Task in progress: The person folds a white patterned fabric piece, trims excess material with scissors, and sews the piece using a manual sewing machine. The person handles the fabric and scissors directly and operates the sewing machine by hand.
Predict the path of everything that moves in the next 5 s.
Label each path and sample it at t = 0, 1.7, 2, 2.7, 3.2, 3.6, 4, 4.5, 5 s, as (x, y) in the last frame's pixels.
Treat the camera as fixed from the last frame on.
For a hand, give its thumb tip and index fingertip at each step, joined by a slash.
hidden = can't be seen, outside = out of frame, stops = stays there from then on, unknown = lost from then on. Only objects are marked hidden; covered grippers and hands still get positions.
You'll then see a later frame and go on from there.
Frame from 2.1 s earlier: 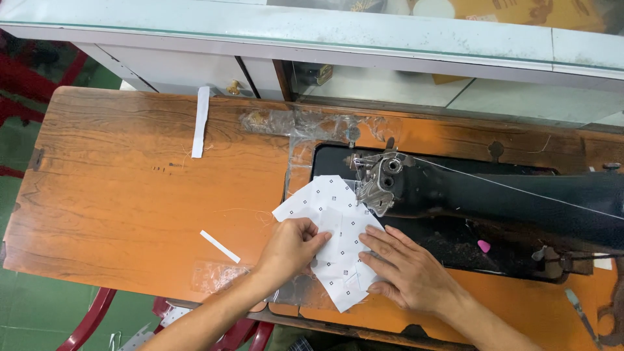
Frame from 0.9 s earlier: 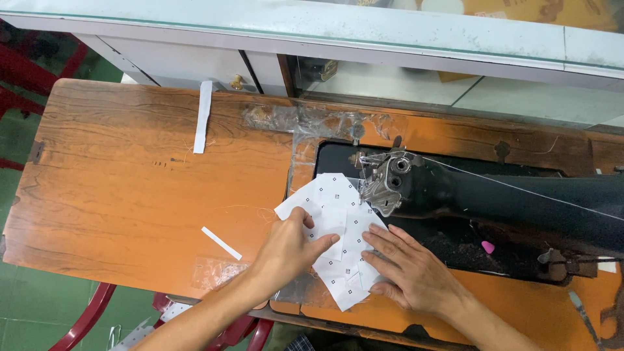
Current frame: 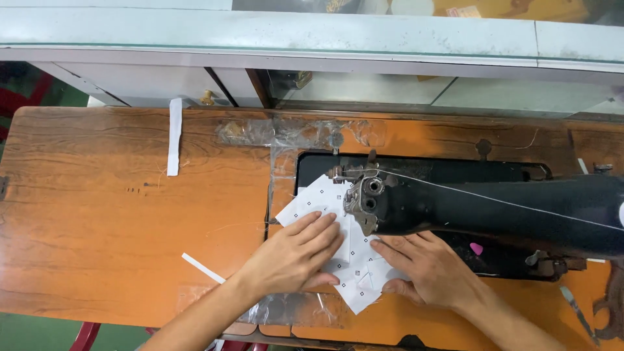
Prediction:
white patterned fabric piece: (341, 237) (342, 229) (342, 230) (340, 229) (341, 228) (341, 225) (339, 224) (342, 224) (347, 231)
left hand: (340, 283)/(342, 236) (343, 284)/(355, 237) (342, 285)/(355, 236) (292, 268)/(302, 230) (339, 277)/(348, 234) (340, 278)/(349, 234) (341, 276)/(350, 232) (343, 276)/(349, 232) (344, 275)/(351, 227)

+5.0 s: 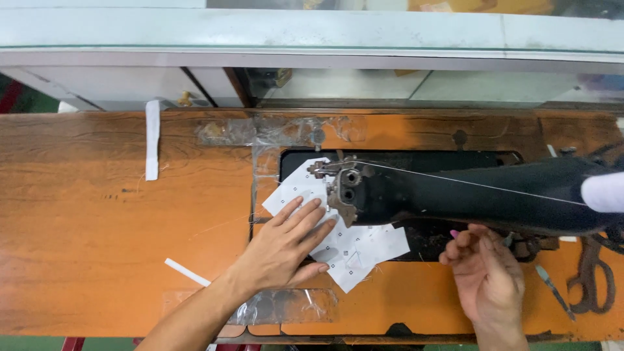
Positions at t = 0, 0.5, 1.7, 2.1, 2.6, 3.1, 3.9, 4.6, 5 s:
white patterned fabric piece: (330, 224) (338, 234) (323, 214) (323, 214) (323, 217) (323, 220) (324, 217) (324, 213) (323, 207)
left hand: (329, 269)/(334, 221) (327, 266)/(329, 226) (329, 266)/(334, 223) (329, 265)/(335, 222) (330, 268)/(334, 225) (322, 250)/(315, 232) (328, 274)/(334, 232) (330, 264)/(332, 229) (330, 257)/(330, 222)
right hand: (483, 241)/(472, 231) (527, 248)/(499, 254) (512, 243)/(463, 240) (528, 262)/(499, 220) (516, 251)/(498, 226) (354, 301)/(346, 260) (355, 169)/(354, 148) (337, 189)/(343, 132) (333, 193)/(339, 131)

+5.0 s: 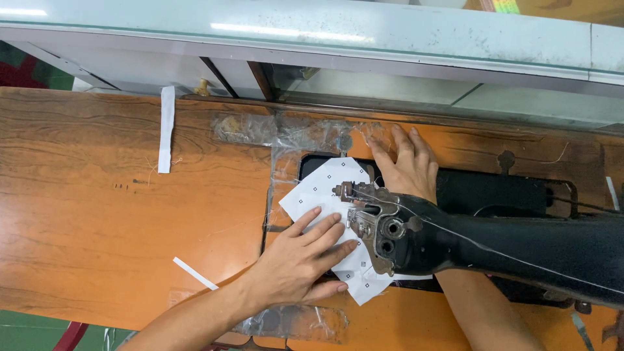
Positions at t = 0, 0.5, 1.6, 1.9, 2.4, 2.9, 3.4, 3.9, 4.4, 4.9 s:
white patterned fabric piece: (346, 230) (342, 221) (342, 219) (343, 214) (340, 208) (339, 204) (341, 206) (345, 207) (341, 213) (343, 270)
plain white rectangular strip: (415, 277) (415, 277) (415, 277) (415, 277) (415, 277) (415, 277) (415, 277) (415, 277) (415, 277) (413, 330)
left hand: (349, 287)/(351, 244) (349, 280)/(352, 239) (345, 285)/(351, 243) (348, 282)/(352, 241) (347, 276)/(350, 235) (348, 269)/(349, 234) (349, 273)/(353, 236) (349, 277)/(356, 234) (352, 289)/(354, 257) outside/(360, 314)
right hand: (355, 204)/(369, 137) (358, 192)/(370, 140) (527, 284)/(506, 273) (551, 292)/(501, 272) (559, 293)/(501, 282) (562, 302)/(546, 255) (556, 302)/(542, 258) (491, 297)/(463, 271) (420, 137)/(380, 117) (416, 274)/(416, 256)

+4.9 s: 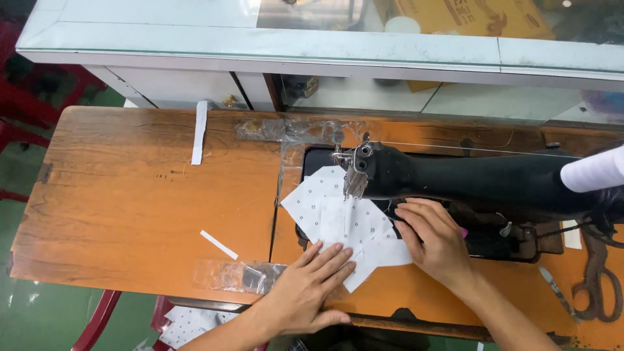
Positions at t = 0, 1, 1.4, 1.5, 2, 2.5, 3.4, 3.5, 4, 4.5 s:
white patterned fabric piece: (339, 224) (334, 224) (340, 229) (340, 228) (342, 230) (342, 229) (341, 229) (340, 228) (341, 228) (330, 240)
plain white rectangular strip: (394, 253) (385, 275) (385, 274) stops
left hand: (351, 321)/(356, 263) (358, 288)/(337, 240) (357, 289)/(337, 240) (358, 288)/(337, 239) (363, 266)/(341, 217) (364, 265)/(343, 217) (363, 264)/(342, 217) (364, 264)/(342, 216) (363, 267)/(342, 220) (346, 295)/(316, 248)
right hand: (398, 224)/(396, 210) (349, 230)/(378, 241) (386, 206)/(394, 214) (389, 207)/(393, 206) (364, 226)/(354, 213) (380, 222)/(387, 229) (366, 239)/(372, 239) (357, 243)/(364, 248) (429, 207)/(423, 219) (431, 255)/(443, 241)

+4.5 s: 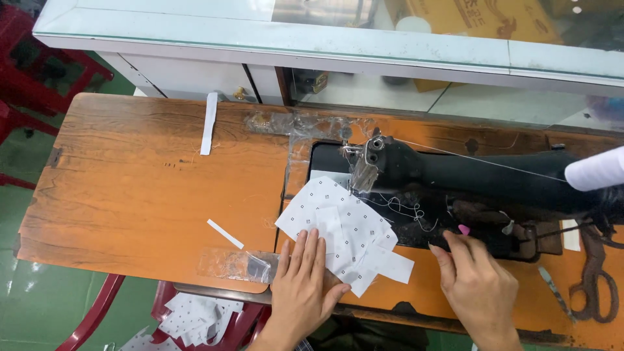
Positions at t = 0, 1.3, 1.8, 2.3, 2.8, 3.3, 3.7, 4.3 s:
white patterned fabric piece: (337, 231) (344, 252) (338, 244) (339, 246) (338, 237) (357, 260) (364, 259) (337, 251)
large metal scissors: (593, 271) (593, 271) (593, 271) (593, 271) (593, 271) (588, 265) outside (431, 272)
plain white rectangular strip: (393, 265) (433, 243) stops
left hand: (351, 285)/(322, 239) (338, 332)/(319, 296) (346, 289)/(335, 260) (346, 290)/(336, 260) (370, 298)/(353, 246) (482, 322)/(485, 329) (381, 271)/(379, 268) (343, 221)/(337, 216)
right hand: (434, 249)/(446, 236) (409, 263)/(403, 251) (354, 251)/(357, 258) (393, 236)/(373, 242) (370, 236)/(368, 221) (585, 300)/(604, 275) (614, 317)/outside (446, 326)/(452, 275)

